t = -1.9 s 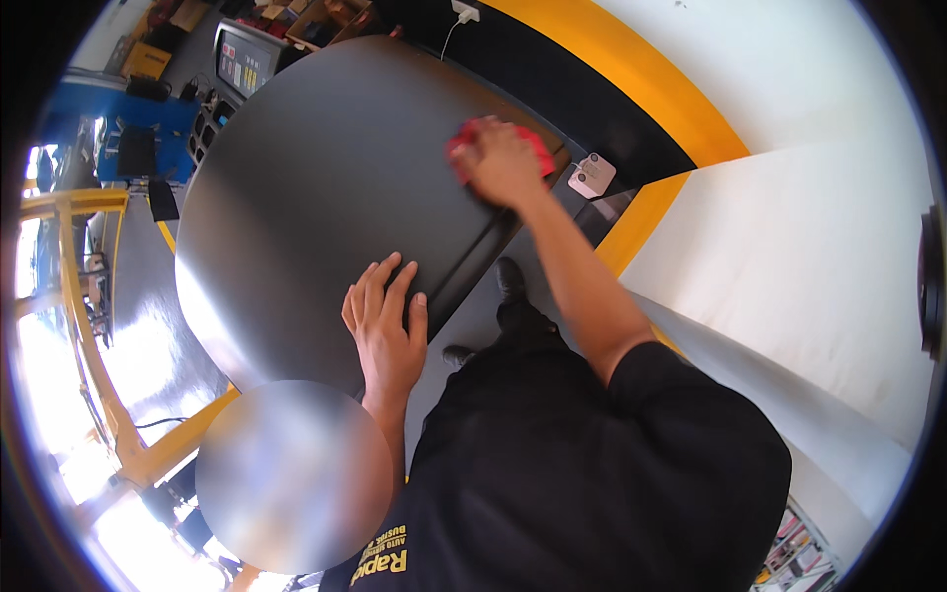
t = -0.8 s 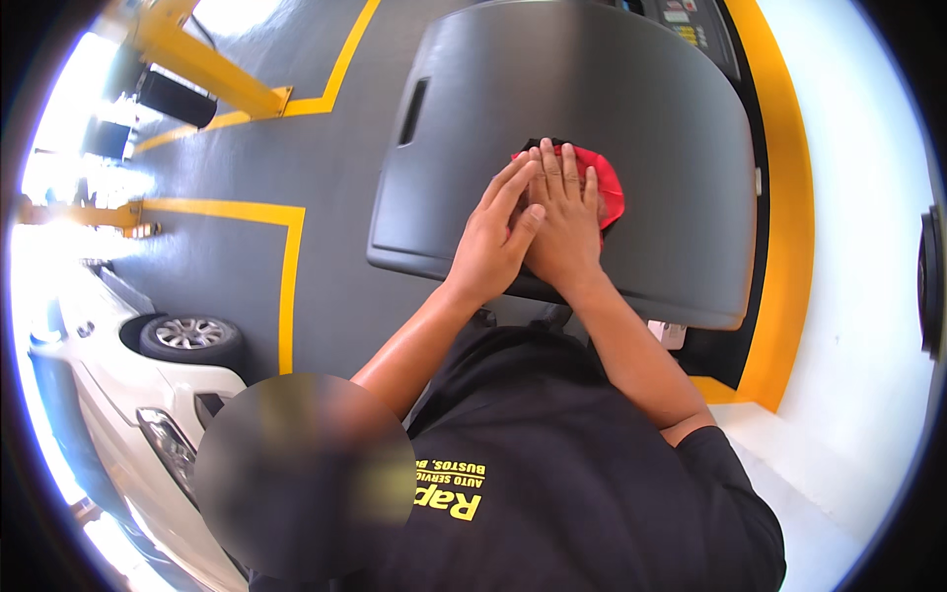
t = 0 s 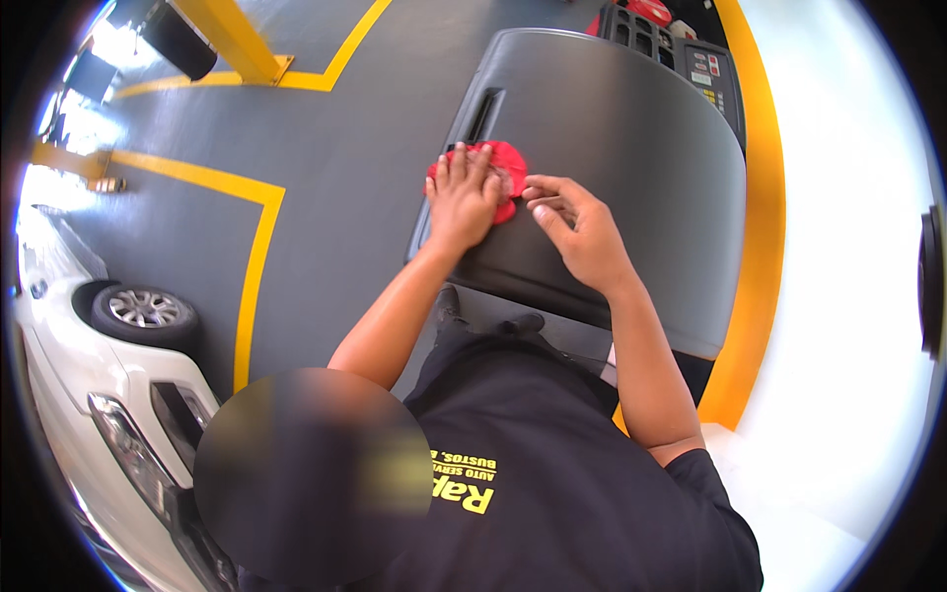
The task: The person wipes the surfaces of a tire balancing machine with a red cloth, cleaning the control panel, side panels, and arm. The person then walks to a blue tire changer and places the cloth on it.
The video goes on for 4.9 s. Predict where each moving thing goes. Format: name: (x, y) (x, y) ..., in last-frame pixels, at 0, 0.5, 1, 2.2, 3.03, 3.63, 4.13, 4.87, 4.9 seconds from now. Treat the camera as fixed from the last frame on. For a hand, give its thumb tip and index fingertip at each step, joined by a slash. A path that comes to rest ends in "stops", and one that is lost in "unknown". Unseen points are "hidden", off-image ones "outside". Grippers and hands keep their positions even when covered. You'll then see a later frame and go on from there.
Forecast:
red and black cloth: (481, 178) (448, 159) (477, 89) (554, 101) (577, 98) (686, 96) (732, 181) (711, 153) (705, 145)
left hand: (492, 177)/(482, 144) (450, 144)/(434, 128) (480, 76)/(462, 67) (568, 114)/(581, 86) (527, 83)/(529, 63) (461, 137)/(446, 129) (461, 110)/(440, 119) (488, 142)/(472, 142) (489, 141)/(475, 141)
right hand: (539, 209)/(528, 184) (585, 254)/(573, 226) (545, 192)/(534, 166) (589, 154)/(583, 137) (539, 100)/(556, 81) (676, 81)/(678, 77) (731, 184)/(727, 179) (706, 153)/(712, 147) (693, 136)/(704, 129)

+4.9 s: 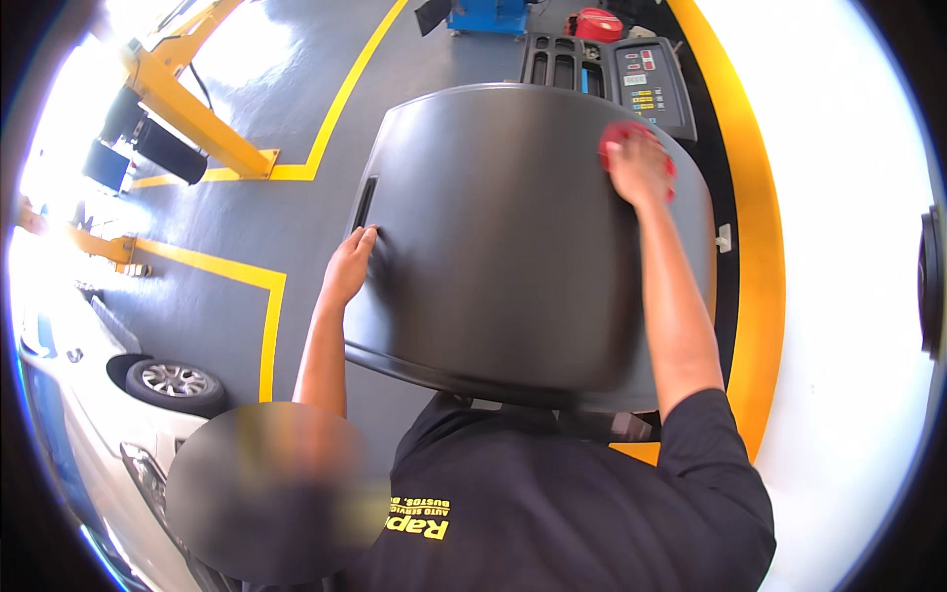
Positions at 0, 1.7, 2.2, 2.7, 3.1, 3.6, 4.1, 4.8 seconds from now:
red and black cloth: (633, 155) (720, 300) (511, 204) (384, 299) (733, 338) (787, 414) (870, 472) hidden
dark gray wheel balancer hood: (521, 244) (539, 227) (530, 220) (549, 226) (579, 237) (689, 207) (802, 343) (815, 310)
left hand: (363, 232)/(365, 230) (320, 321)/(323, 316) (333, 336)/(343, 326) (321, 336)/(336, 329) (307, 354)/(331, 343) (440, 404)/(531, 351) (813, 435)/(823, 366) (393, 342)/(426, 333)
right hand: (612, 151)/(630, 137) (714, 299)/(716, 287) (466, 213)/(494, 173) (350, 330)/(354, 287) (732, 346)/(738, 321) (788, 421)/(801, 406) unknown

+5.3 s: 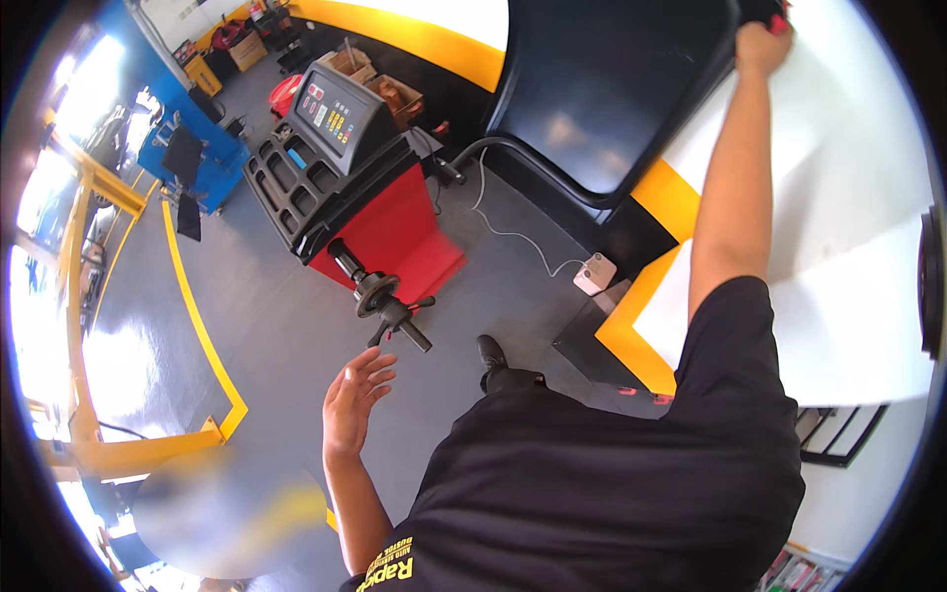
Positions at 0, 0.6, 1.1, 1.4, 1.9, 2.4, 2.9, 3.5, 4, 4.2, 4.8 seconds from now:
red and black cloth: (772, 19) (779, 71) (545, 266) (342, 370) (220, 402) (167, 369) (133, 360) (115, 316) (112, 321) (103, 311) (97, 275)
dark gray wheel balancer hood: (607, 81) (618, 64) (565, 57) stops
left hand: (351, 366)/(376, 351) (349, 326)/(373, 319) (271, 411)/(289, 400) (241, 450)/(252, 439) (209, 414)/(218, 401) (158, 372)/(167, 359) (124, 363)/(131, 352) (109, 315)/(115, 309) (105, 328)/(110, 316) (97, 317)/(101, 307) (93, 276)/(96, 269)
right hand: (760, 18)/(777, 14) (762, 55)/(775, 66) (534, 247)/(535, 254) (328, 364)/(333, 360) (200, 382)/(202, 386) (164, 351)/(170, 348) (187, 310)/(196, 308) (164, 272)/(170, 272) (123, 276)/(128, 276) (117, 275)/(122, 275) (126, 247)/(132, 247)

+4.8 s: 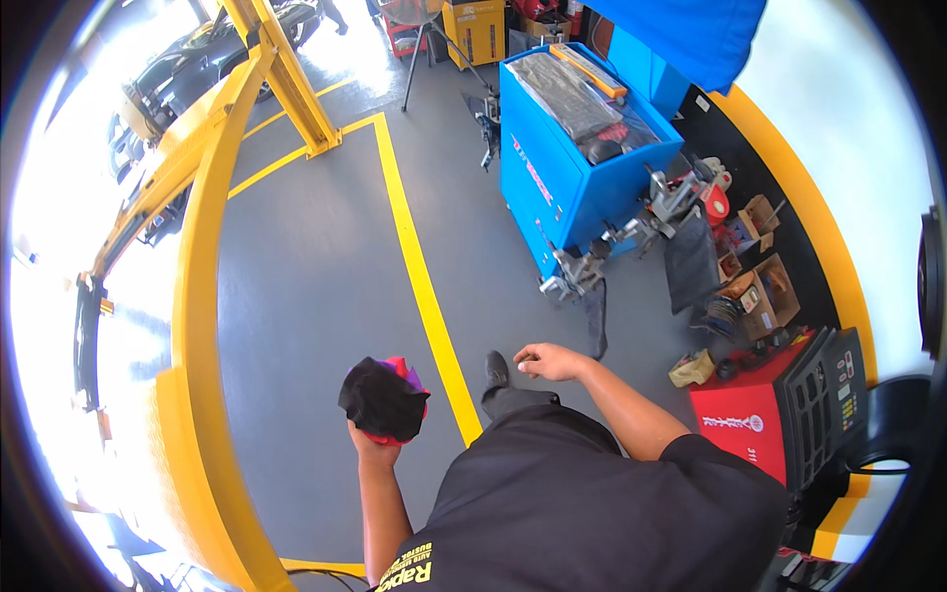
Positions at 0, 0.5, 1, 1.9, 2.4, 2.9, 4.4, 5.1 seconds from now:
red and black cloth: (383, 400) (331, 310) (317, 179) (318, 115) (324, 84) (340, 56) (388, 35) (388, 38)
left hand: (358, 393)/(371, 374) (309, 306)/(325, 291) (295, 173)/(314, 167) (307, 109)/(320, 108) (315, 74)/(327, 78) (334, 47)/(344, 51) (390, 27)/(397, 32) (393, 28)/(401, 35)
right hand: (518, 366)/(516, 359) (420, 242)/(419, 246) (411, 155)/(414, 159) (370, 86)/(373, 92) (379, 85)/(383, 91) (395, 61)/(398, 67) (389, 48)/(394, 54) (394, 46)/(397, 51)

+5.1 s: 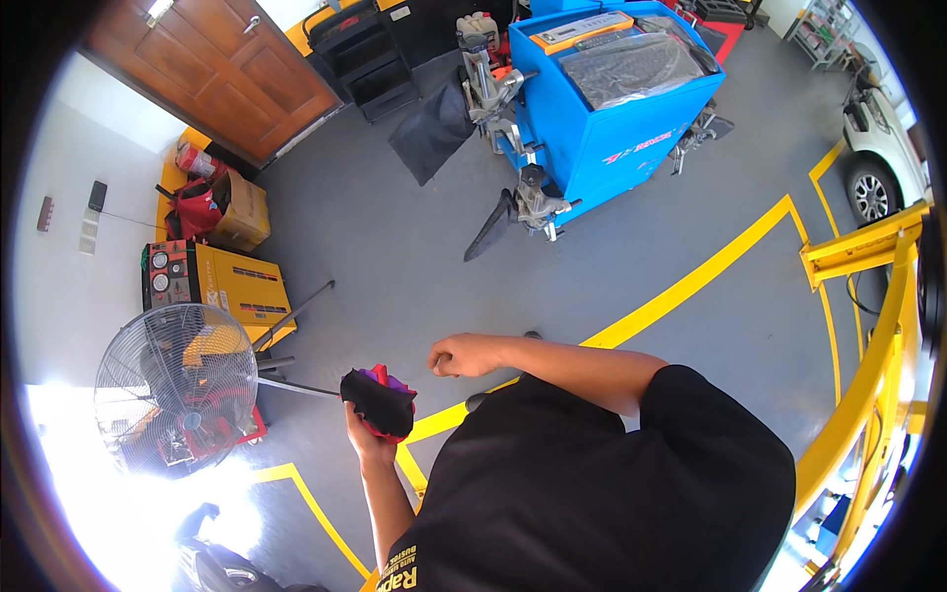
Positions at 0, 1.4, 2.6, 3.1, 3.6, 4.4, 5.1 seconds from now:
red and black cloth: (379, 403) (419, 377) (642, 286) (633, 254) (626, 236) (579, 175) (567, 206)
left hand: (347, 397)/(365, 375) (400, 374)/(418, 361) (523, 216)/(526, 213) (525, 194)/(529, 173) (521, 198)/(532, 177) (533, 206)/(534, 210) (562, 224)/(565, 225)
right hand: (435, 372)/(433, 367) (439, 385)/(444, 371) (652, 272)/(639, 278) (653, 249)/(633, 253) (644, 229)/(623, 236) (580, 177)/(589, 172) (561, 202)/(568, 200)

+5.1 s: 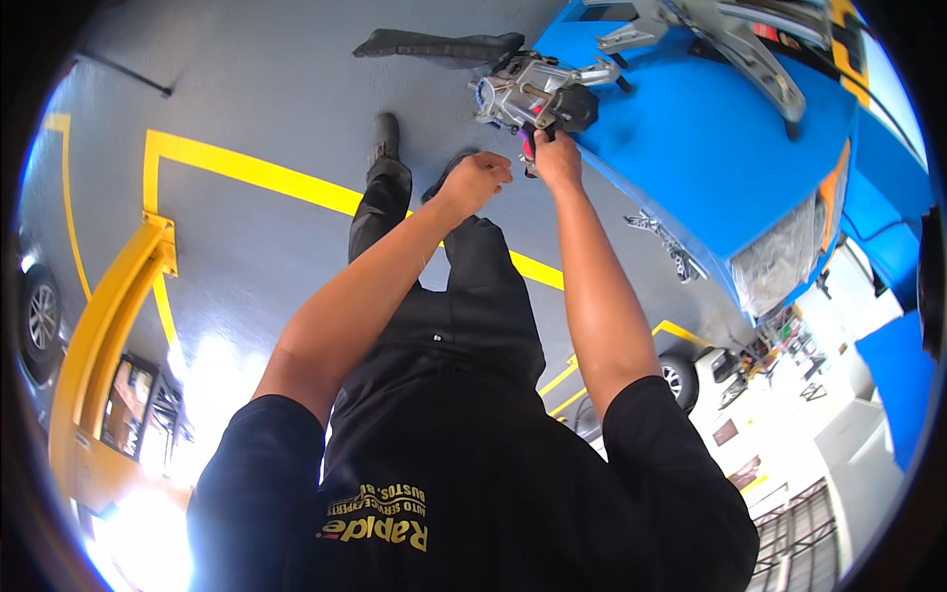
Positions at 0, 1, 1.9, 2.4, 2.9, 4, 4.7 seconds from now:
red and black cloth: (537, 141) hidden (542, 141) (541, 140) (554, 142) (439, 243) (455, 255)
left hand: (505, 167)/(507, 162) (527, 128)/(514, 120) (475, 200)/(475, 196) (492, 169)/(496, 163) (501, 185)/(509, 178) (445, 230)/(450, 221) (466, 241)/(473, 223)
right hand: (538, 131)/(547, 135) (552, 114)/(554, 125) (529, 139)/(541, 142) (527, 139)/(537, 127) (549, 163)/(560, 127) (558, 341)/(552, 337) (602, 343)/(587, 331)

